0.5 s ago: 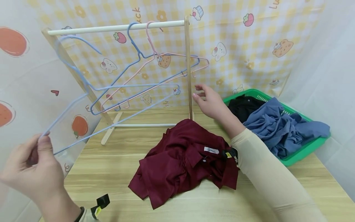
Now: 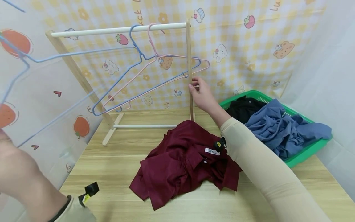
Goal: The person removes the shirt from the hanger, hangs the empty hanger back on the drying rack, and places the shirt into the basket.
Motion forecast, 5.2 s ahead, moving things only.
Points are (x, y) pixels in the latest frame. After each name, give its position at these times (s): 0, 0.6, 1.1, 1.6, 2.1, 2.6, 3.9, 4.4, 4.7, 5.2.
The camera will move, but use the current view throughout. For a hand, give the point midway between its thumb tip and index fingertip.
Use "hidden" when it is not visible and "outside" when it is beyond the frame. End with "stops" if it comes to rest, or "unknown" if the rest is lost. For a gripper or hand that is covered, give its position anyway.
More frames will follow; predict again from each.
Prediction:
light blue hanger: (91, 90) (72, 70) (102, 74) (108, 78) (115, 77) stops
maroon shirt: (184, 162) (184, 162) (184, 162) (184, 162) (184, 162) (184, 162) (189, 162) (190, 163) (195, 179) (190, 184)
right hand: (188, 81) (188, 82) (188, 82) (188, 81) (197, 87) (208, 144) (194, 172) (190, 177) (197, 174) (201, 173)

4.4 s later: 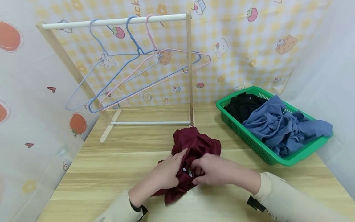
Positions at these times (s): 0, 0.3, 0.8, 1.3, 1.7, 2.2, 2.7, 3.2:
maroon shirt: (190, 162) (195, 177) (190, 183) (186, 184) (190, 186) (189, 186) (194, 166) hidden
left hand: (180, 165) (180, 173) (188, 185) (180, 173) (184, 179) (188, 184) (180, 157) unknown
right hand: (190, 176) (197, 173) (201, 172) (203, 173) (205, 173) (203, 172) (199, 158) unknown

